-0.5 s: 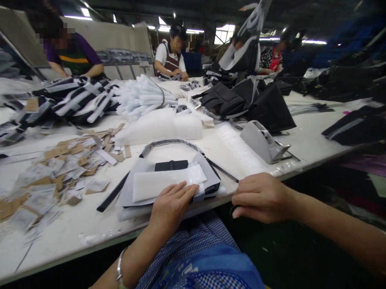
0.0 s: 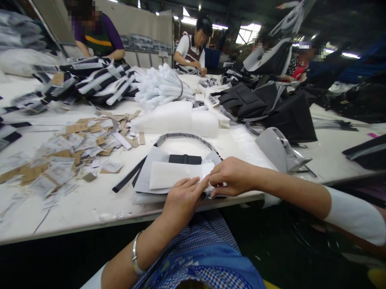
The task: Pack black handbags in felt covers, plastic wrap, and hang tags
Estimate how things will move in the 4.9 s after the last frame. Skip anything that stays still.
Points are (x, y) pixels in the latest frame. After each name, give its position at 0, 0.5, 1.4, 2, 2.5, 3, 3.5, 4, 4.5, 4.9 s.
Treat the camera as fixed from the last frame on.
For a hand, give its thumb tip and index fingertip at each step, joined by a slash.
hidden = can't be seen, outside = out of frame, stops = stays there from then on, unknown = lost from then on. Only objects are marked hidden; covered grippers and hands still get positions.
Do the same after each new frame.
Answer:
piece of clear tape: (209, 187) (206, 184) (209, 177) (209, 176) hidden hidden hidden hidden hidden hidden
left hand: (202, 185)/(210, 170) (202, 189)/(209, 173) (212, 186)/(208, 176) (212, 185)/(208, 175) (212, 186)/(208, 176) (211, 186)/(213, 179) (210, 185)/(213, 178) (209, 186)/(213, 179) (209, 184)/(213, 177) (211, 185)/(207, 177)
right hand: (214, 186)/(215, 182) (211, 185)/(210, 179) (215, 174)/(216, 175) (215, 172)/(216, 172) (210, 170)/(212, 167) (207, 169)/(209, 164) (206, 164)/(204, 157) (208, 172)/(198, 145) (203, 155)/(199, 150) (210, 180)/(200, 149)

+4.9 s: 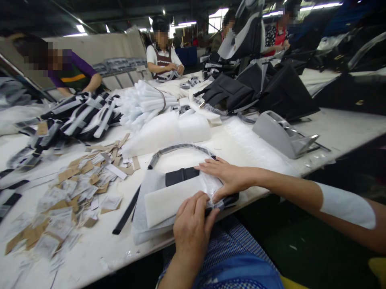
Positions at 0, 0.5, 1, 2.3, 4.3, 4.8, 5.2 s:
black handbag in felt cover: (180, 193) (181, 193) (181, 194) (183, 194) hidden hidden (200, 173)
left hand: (216, 202)/(210, 193) (214, 200)/(212, 199) (213, 199)/(211, 200) (176, 209)/(185, 197) unknown
right hand: (214, 194)/(196, 160) (208, 184)/(195, 159) (203, 171)/(196, 159) (224, 201)/(208, 196) unknown

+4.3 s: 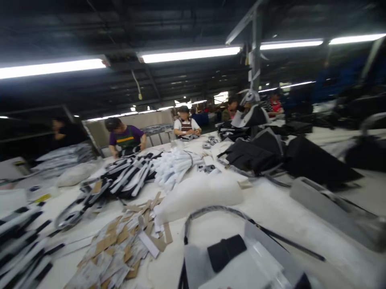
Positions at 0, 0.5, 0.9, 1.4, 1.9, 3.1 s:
black handbag in felt cover: hidden hidden (254, 266) (252, 276) (245, 269) (230, 249)

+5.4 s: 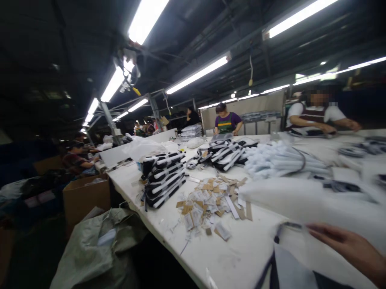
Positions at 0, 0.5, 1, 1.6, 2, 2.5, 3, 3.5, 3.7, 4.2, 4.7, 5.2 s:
clear plastic wrap strip: hidden hidden (315, 264) (311, 258) (311, 258) (308, 256) (296, 248) (299, 254) (304, 257) (307, 260) (301, 251) (299, 245)

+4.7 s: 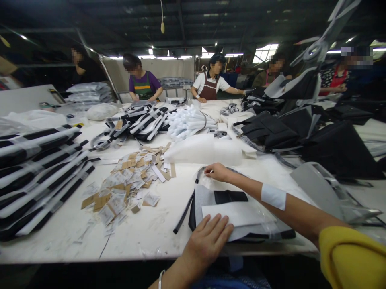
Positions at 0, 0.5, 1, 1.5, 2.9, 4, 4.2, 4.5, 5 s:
black handbag in felt cover: (237, 214) (233, 209) (233, 209) (233, 207) (232, 211) (194, 189) (201, 193) (226, 210) (232, 211)
clear plastic wrap strip: (206, 180) (205, 176) (204, 179) (209, 197) (209, 207) hidden hidden (207, 207) (211, 210)
left hand: (223, 229)/(232, 219) (219, 224)/(228, 215) (219, 226)/(228, 215) (220, 224)/(228, 214) (216, 224)/(220, 210) (176, 174)/(177, 165) (180, 179)/(185, 170) (215, 224)/(224, 215) (218, 228)/(225, 216)
right hand: (205, 169)/(205, 169) (203, 166)/(204, 164) (205, 168)/(202, 168) (212, 197)/(206, 197) (232, 226)/(220, 225) unknown

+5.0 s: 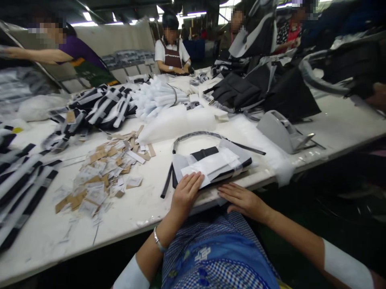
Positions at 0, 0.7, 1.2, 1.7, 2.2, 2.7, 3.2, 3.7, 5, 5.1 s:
clear plastic wrap strip: (192, 169) (206, 202) (201, 196) (207, 208) (208, 209) (210, 210) (211, 200) (201, 177) (197, 170) (197, 170)
right hand: (227, 202)/(219, 187) (215, 214)/(209, 214) (215, 198)/(205, 196) (221, 198)/(206, 192) (217, 202)/(206, 202) (221, 209)/(209, 210) (221, 188)/(206, 191) (204, 163)/(197, 166) (290, 113)/(287, 116) (294, 114)/(295, 119)

